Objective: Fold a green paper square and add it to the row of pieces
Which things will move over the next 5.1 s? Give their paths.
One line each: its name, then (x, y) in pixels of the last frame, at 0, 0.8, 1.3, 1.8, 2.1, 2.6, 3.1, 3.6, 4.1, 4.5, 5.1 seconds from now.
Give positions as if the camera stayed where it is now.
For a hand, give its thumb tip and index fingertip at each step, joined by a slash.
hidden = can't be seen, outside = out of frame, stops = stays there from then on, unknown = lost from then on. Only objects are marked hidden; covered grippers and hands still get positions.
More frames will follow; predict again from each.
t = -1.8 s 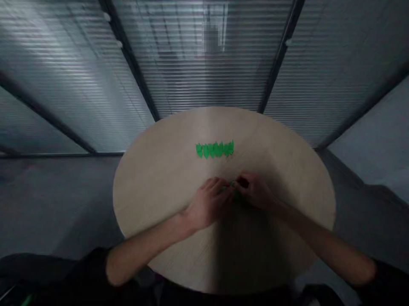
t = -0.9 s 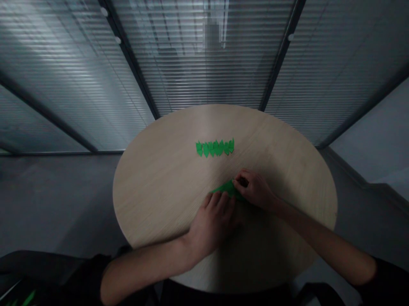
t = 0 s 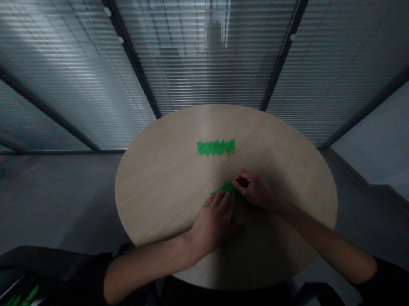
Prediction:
left hand: (243, 221)/(235, 201) (236, 222)/(222, 205) (240, 212)/(235, 194) (237, 220)/(232, 206) (236, 226)/(230, 212) (236, 227)/(231, 213) (237, 214)/(232, 196) (226, 221)/(223, 207) (237, 212)/(237, 201) (237, 222)/(238, 206) (242, 227)/(243, 210)

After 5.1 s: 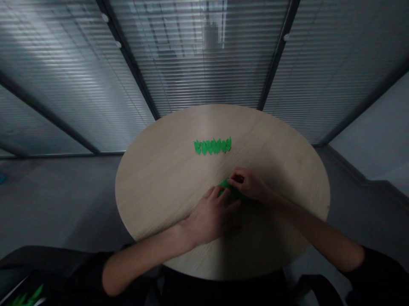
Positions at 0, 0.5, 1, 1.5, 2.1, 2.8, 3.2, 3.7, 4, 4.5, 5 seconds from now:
left hand: (239, 223)/(240, 206) (243, 226)/(241, 204) (242, 224)/(242, 201) (224, 183)/(221, 189) (227, 186)/(226, 188) (222, 185)/(209, 198) (219, 184)/(216, 187) (240, 214)/(234, 194) (231, 201)/(229, 184) (226, 187)/(226, 190) (226, 183)/(213, 199)

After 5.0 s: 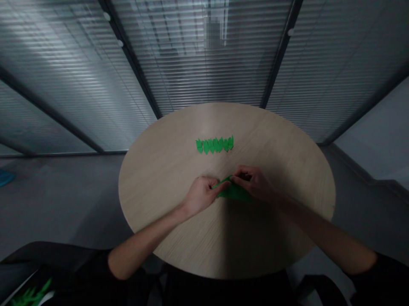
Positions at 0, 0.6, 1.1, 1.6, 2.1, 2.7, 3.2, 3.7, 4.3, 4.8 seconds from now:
green paper folded into a triangle: (231, 190) (232, 189) (232, 187) (233, 185) (233, 185) (232, 185) (233, 189) (233, 184) (232, 184) (230, 181)
left hand: (228, 182)/(215, 198) (232, 190)/(228, 192) (232, 189)/(218, 202) (227, 187)/(217, 197) (226, 187)/(212, 196) (221, 182)/(209, 195) (230, 189)/(223, 196) (231, 191)/(228, 191) (231, 188)/(223, 199) (234, 192)/(228, 198)
right hand: (231, 178)/(234, 183) (230, 179)/(233, 184) (233, 176)/(237, 182) (233, 176)/(237, 180) (233, 176)/(237, 180) (233, 176)/(237, 180) (229, 180)/(234, 184) (233, 175)/(238, 180) (232, 175)/(236, 180) (234, 171)/(238, 177)

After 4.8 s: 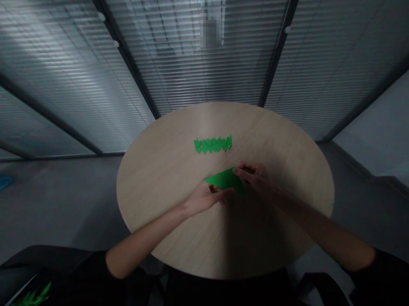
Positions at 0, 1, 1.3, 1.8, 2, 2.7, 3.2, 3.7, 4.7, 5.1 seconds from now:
left hand: (234, 192)/(227, 197) (233, 185)/(224, 204) (236, 192)/(229, 197) (234, 189)/(226, 201) (236, 189)/(227, 201) (237, 193)/(231, 200) (239, 196)/(235, 192) (244, 201)/(233, 200) (240, 200)/(231, 211) (242, 202)/(234, 203)

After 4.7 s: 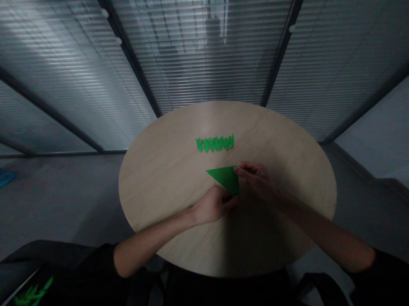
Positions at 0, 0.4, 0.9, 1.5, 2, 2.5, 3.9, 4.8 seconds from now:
green paper folded into a triangle: (227, 178) (227, 179) (227, 179) (231, 179) (232, 185) (229, 184) stops
left hand: (241, 199)/(231, 210) (243, 202)/(235, 202) (238, 206)/(230, 202) (232, 183)/(225, 199) (225, 185)/(230, 181) (241, 215)/(239, 197) (250, 224)/(239, 200) (255, 234)/(251, 205)
right hand: (234, 169)/(237, 176) (234, 168)/(237, 175) (233, 170)/(236, 176) (235, 169)/(241, 176) (233, 176)/(238, 180) stops

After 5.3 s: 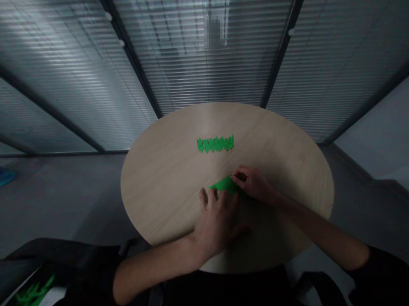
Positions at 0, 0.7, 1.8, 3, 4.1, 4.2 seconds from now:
left hand: (246, 226)/(236, 198) (241, 223)/(228, 194) (238, 223)/(227, 192) (247, 229)/(240, 203) (247, 232)/(233, 200) (247, 233)/(233, 199)

